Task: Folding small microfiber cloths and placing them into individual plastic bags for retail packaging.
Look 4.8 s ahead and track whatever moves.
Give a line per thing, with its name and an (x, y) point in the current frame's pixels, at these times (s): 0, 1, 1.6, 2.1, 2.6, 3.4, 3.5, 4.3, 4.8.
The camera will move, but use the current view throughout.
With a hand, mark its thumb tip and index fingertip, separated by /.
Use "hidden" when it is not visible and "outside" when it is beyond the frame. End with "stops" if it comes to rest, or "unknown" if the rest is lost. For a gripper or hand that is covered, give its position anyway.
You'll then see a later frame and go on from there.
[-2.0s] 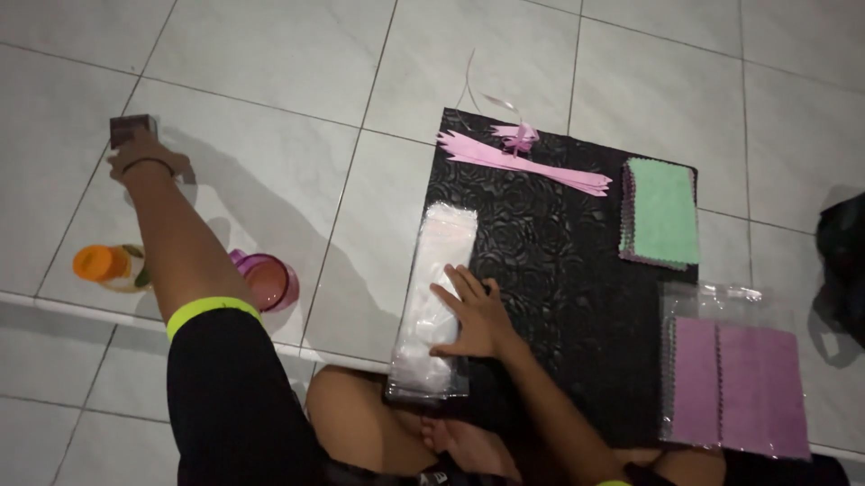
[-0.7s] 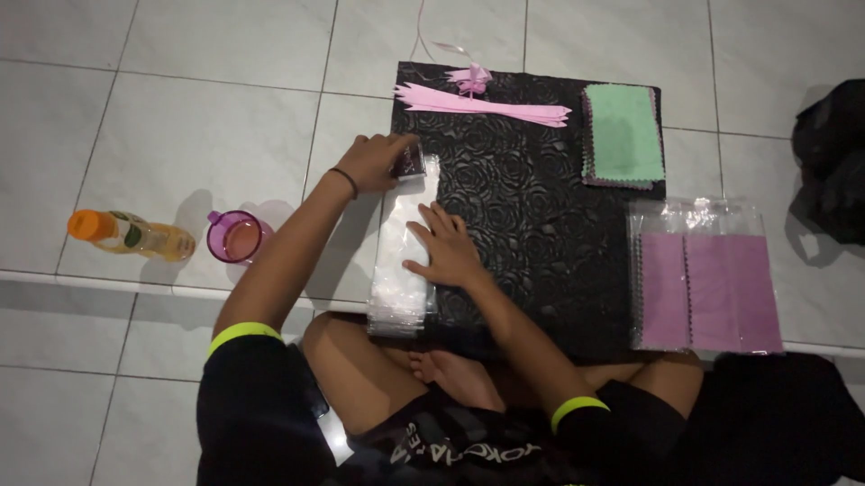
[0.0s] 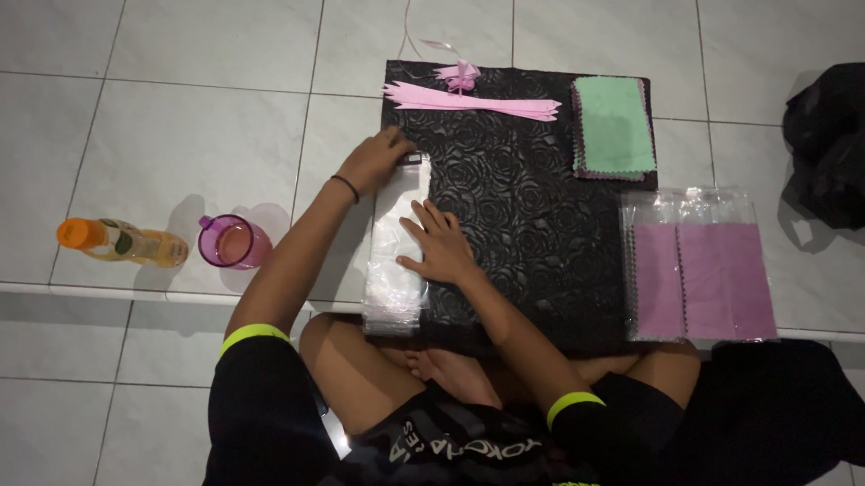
small dark cigarette box: (403, 154) (396, 170) (395, 173) (395, 173) (395, 173) (395, 173) (396, 176) (403, 183) (396, 184)
left hand: (392, 165)/(411, 149) (382, 165)/(349, 128) (380, 293)/(369, 275) (392, 293)/(368, 277) (416, 296)/(383, 275) (404, 237)/(394, 213) (398, 195)/(395, 166) (389, 213)/(383, 193) (402, 209)/(368, 179)
right hand: (396, 259)/(400, 221) (407, 249)/(408, 220) (444, 254)/(446, 248) (533, 270)/(534, 272) stops

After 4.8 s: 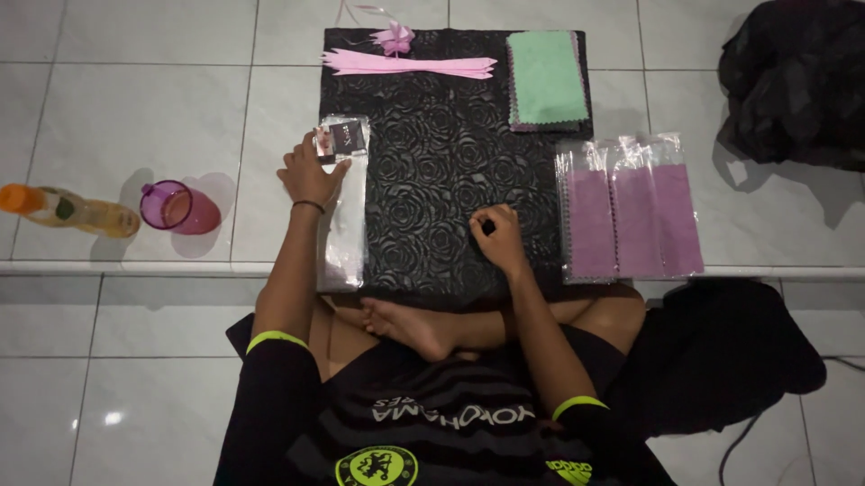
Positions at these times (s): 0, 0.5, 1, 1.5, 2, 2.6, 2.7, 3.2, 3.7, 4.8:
mint green and grey microfiber cloth: (547, 77) (547, 77) (547, 77) (547, 77) (547, 77) (547, 77) (547, 77) (547, 77) (552, 77) (454, 194)
left hand: (349, 164)/(313, 136) (352, 158)/(318, 134) (444, 230)/(433, 212) stops
right hand: (471, 219)/(473, 218) (473, 218)/(474, 218) (497, 189)/(501, 184) (502, 153)/(514, 136) (502, 154)/(524, 123) (499, 153)/(521, 120) (499, 153)/(523, 120) (498, 153)/(527, 119) (496, 151)/(525, 121) (504, 178)/(497, 144)

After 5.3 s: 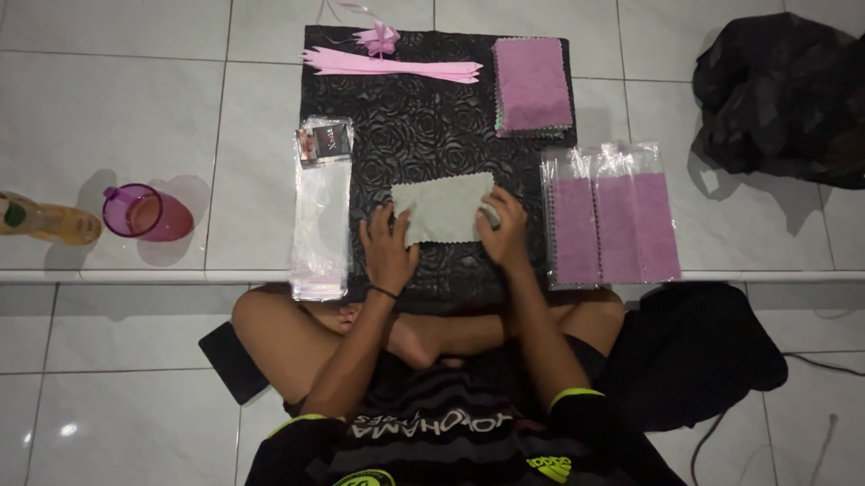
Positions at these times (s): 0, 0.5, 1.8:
right hand: (477, 212)/(482, 199) (463, 235)/(473, 196) (485, 212)/(499, 200)

